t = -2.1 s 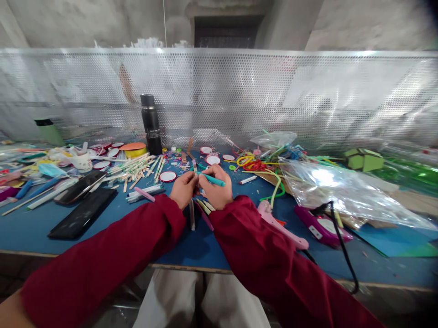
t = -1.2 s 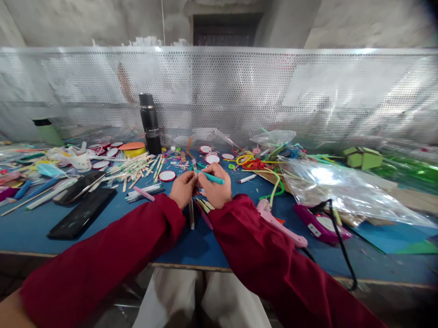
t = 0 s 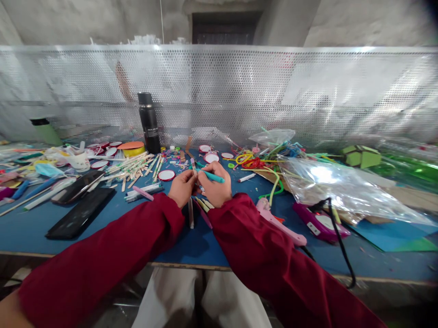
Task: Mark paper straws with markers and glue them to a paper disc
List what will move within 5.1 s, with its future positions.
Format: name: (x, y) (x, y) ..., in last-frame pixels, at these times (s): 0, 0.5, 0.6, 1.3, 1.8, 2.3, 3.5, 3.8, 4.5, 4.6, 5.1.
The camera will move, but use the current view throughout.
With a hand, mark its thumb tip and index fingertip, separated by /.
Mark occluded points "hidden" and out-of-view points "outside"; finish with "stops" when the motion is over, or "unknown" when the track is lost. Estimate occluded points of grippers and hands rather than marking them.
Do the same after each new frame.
left hand: (204, 172)/(200, 179) (205, 171)/(198, 178) (205, 171)/(198, 179) (204, 172)/(198, 180) (204, 172)/(197, 179) (204, 171)/(197, 179) (195, 170)/(196, 172) stops

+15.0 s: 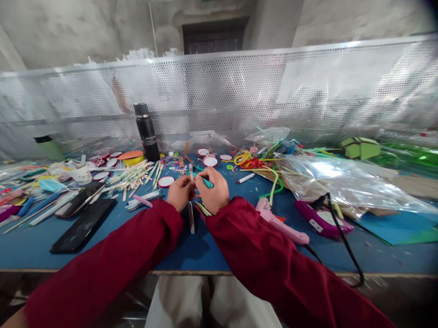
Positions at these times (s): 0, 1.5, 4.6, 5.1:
left hand: (200, 180)/(197, 182) (200, 177)/(198, 179) (190, 172)/(189, 179) (186, 168)/(187, 176)

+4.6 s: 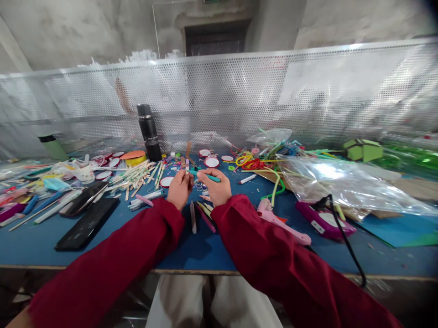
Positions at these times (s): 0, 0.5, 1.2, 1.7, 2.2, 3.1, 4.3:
right hand: (199, 172)/(200, 174) (197, 171)/(199, 173) (197, 172)/(198, 174) (198, 172)/(198, 174) (199, 171)/(200, 174) (203, 171)/(203, 165) (205, 168)/(208, 174)

